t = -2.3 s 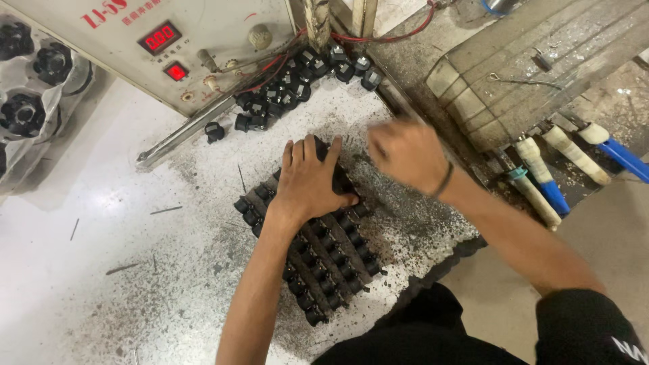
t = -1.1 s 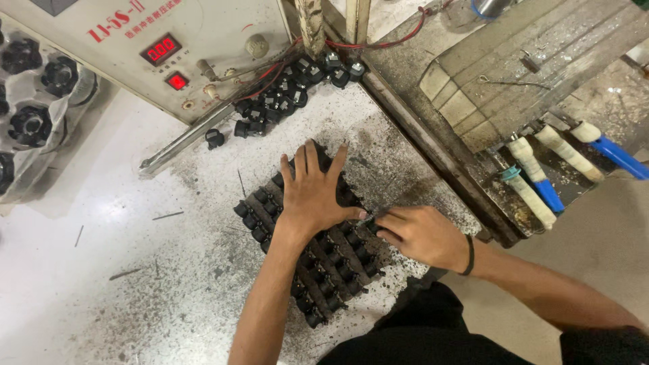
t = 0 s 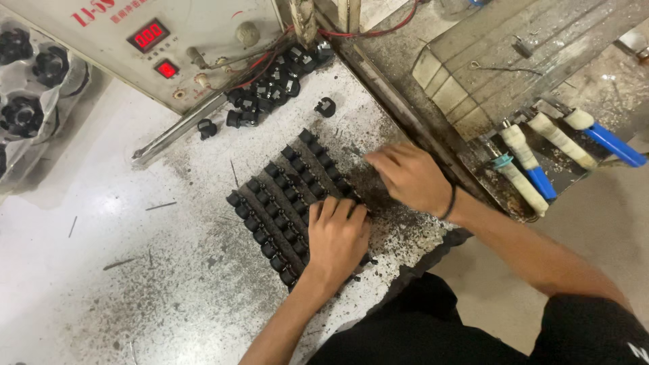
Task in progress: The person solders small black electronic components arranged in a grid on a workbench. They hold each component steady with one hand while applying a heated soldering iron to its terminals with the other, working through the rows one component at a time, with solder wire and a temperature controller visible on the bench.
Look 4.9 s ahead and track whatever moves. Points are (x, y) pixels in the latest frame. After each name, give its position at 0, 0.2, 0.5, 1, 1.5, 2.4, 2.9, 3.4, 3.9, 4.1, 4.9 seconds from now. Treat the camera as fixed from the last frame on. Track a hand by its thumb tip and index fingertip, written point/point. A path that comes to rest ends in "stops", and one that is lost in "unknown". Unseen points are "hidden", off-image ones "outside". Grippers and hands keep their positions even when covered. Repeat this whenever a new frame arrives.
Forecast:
soldering iron with blue and cream handle: (524, 155) (524, 155) (524, 155) (524, 155) (524, 155) (524, 155) (524, 155) (522, 144) (500, 262) (446, 235) (532, 285)
small black component: hidden (384, 229) (373, 227) hidden hidden (379, 209) hidden hidden hidden hidden hidden
small black component: (326, 106) (326, 106) (326, 106) (356, 177) (381, 237) (388, 222) hidden hidden hidden hidden hidden
left hand: (361, 221)/(360, 212) (364, 219)/(363, 214) (355, 224)/(362, 216) (377, 240)/(375, 229) (371, 232)/(374, 224) (175, 214)/(147, 201) unknown
right hand: (378, 163)/(363, 154) (389, 233)/(390, 220) (376, 230)/(384, 226) (361, 142)/(362, 139) (390, 246)/(394, 237) (442, 216)/(440, 208) (566, 152)/(575, 145) (526, 145)/(544, 137) (496, 280)/(522, 269) (458, 286)/(474, 280) (516, 287)/(516, 264)

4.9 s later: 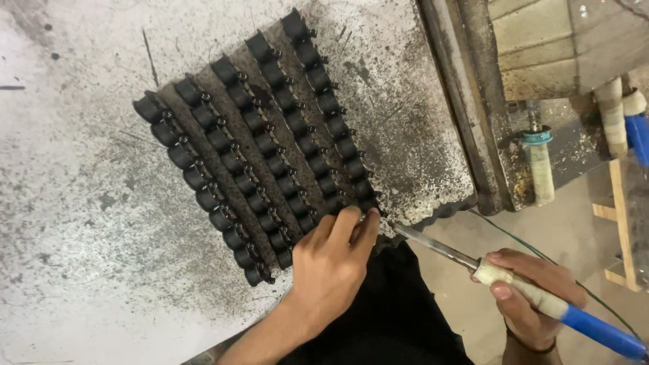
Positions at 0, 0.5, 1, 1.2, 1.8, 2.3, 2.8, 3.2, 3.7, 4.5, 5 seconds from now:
soldering iron with blue and cream handle: (517, 286) (519, 284) (530, 279) (525, 261) (502, 282) (522, 242) (510, 244) (528, 220) (500, 215) (512, 220) (502, 194)
left hand: (359, 241)/(370, 213) (369, 246)/(374, 220) (357, 240)/(365, 213) (354, 218)/(360, 193) (367, 237)/(371, 213) (351, 209)/(357, 167) (355, 219)/(357, 193) (333, 182)/(338, 147) (342, 191)/(347, 160) (337, 197)/(353, 155) (331, 173)/(339, 143)
right hand: (497, 282)/(499, 255) (494, 278)/(502, 251) (501, 273)/(502, 251) (514, 255)/(509, 232) (475, 272)/(483, 244) (508, 237)/(511, 214) (476, 237)/(484, 212) (501, 216)/(497, 192) (477, 209)/(483, 189) (478, 207)/(480, 182) (483, 188)/(478, 170)

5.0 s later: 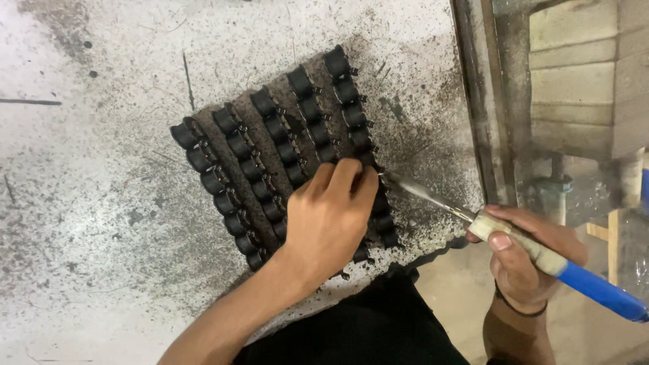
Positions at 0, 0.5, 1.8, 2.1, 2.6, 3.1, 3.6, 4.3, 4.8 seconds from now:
soldering iron with blue and cream handle: (517, 243) (534, 242) (474, 251) (519, 202) (506, 198) (486, 206) (519, 160) (526, 149) (514, 120)
thin length of solder wire: hidden hidden (300, 286) (292, 287) (278, 289) (287, 283) (261, 290) (294, 280) (268, 257)
left hand: (352, 202)/(364, 175) (352, 221)/(372, 193) (353, 177)/(368, 153) (349, 169)/(364, 145) (341, 149)/(349, 134) (351, 147)/(360, 129) (317, 101)/(339, 75) (338, 138)/(357, 116) (323, 88)/(331, 77)
right hand: (499, 233)/(495, 212) (497, 228)/(504, 204) (446, 232)/(460, 204) (500, 189)/(501, 169) (480, 184)/(492, 163) (453, 188)/(469, 156) (499, 146)/(493, 131) (487, 135)/(495, 111) (487, 103)/(489, 86)

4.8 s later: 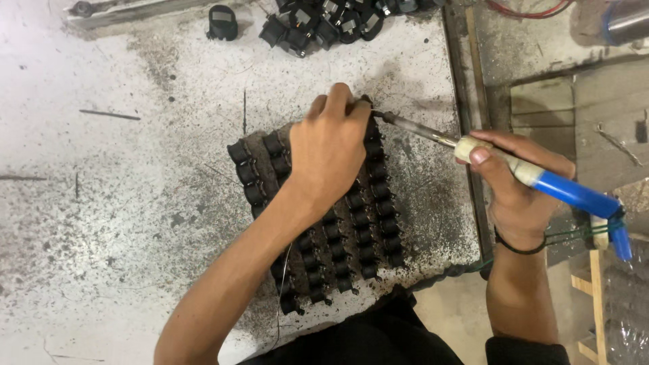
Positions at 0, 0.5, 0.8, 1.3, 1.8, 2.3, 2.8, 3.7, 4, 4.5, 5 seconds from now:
soldering iron with blue and cream handle: (499, 162) (494, 156) (498, 168) (491, 162) (491, 157) (474, 174) (458, 169) (472, 199) (465, 200) (455, 199) (473, 220)
thin length of solder wire: (286, 268) (289, 275) (287, 267) (285, 255) (284, 253) (266, 313) (271, 318) (271, 320) (271, 322) (273, 322) (267, 330)
left hand: (346, 127)/(354, 119) (356, 124)/(368, 110) (313, 100)/(329, 83) (360, 111)/(359, 104) (363, 110)/(361, 102) (319, 132)/(328, 121) (333, 143)/(340, 130) (332, 163)/(339, 153) (335, 166)/(343, 148) (337, 159)/(346, 141) (333, 180)/(341, 164)
right hand: (478, 148)/(479, 136) (470, 147)/(476, 131) (479, 150)/(481, 135) (468, 149)/(473, 135) (467, 147)/(472, 132) (453, 162)/(455, 145) (430, 158)/(438, 139) (448, 188)/(454, 170) (438, 188)/(446, 168) (430, 189)/(441, 169) (452, 211)/(458, 195)

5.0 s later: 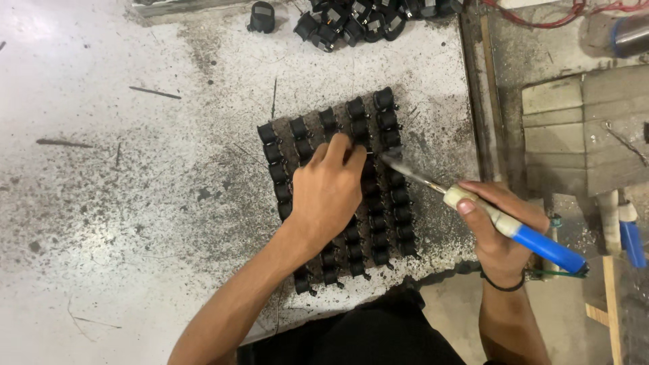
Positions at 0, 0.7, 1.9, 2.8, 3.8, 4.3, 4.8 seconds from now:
soldering iron with blue and cream handle: (484, 211) (504, 210) (465, 246) (476, 269) (492, 283) (517, 280) (496, 302)
thin length of solder wire: (278, 309) (278, 312) hidden hidden hidden (369, 220) (299, 291)
left hand: (348, 169)/(358, 154) (348, 168)/(352, 161) (362, 198)/(373, 176) (363, 222)/(374, 199) (361, 241)/(373, 215) (359, 231)/(362, 215) (363, 261)/(375, 231)
right hand: (463, 202)/(469, 187) (467, 197)/(473, 176) (441, 234)/(451, 214) (446, 250)/(458, 231) (462, 268)/(472, 247) (484, 268)/(490, 246) (471, 293)/(482, 270)

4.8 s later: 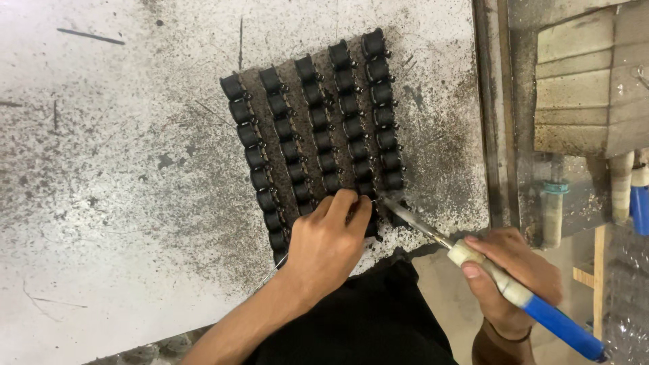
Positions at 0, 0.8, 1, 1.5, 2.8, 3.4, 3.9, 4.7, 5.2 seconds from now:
soldering iron with blue and cream handle: (492, 274) (468, 285) (513, 276) (491, 295) (510, 307) (487, 327) (479, 328) (465, 336) (441, 347)
thin length of solder wire: (279, 265) (288, 257) (342, 209) (273, 288) (284, 268) (273, 294) (283, 290) (249, 306) (256, 304)
left hand: (349, 231)/(362, 199) (358, 224)/(369, 199) (332, 221)/(342, 201) (357, 238)/(366, 219) (362, 238)/(368, 216) (353, 260)/(366, 240) (364, 259)/(377, 236) (333, 274)/(340, 250) (344, 271)/(351, 247)
right hand: (464, 265)/(478, 240) (444, 264)/(459, 244) (483, 262)/(491, 239) (468, 285)/(480, 260) (491, 295)/(499, 269) (463, 311)/(475, 287) (453, 306)/(470, 284) (444, 321)/(453, 296) (418, 327)/(436, 306)

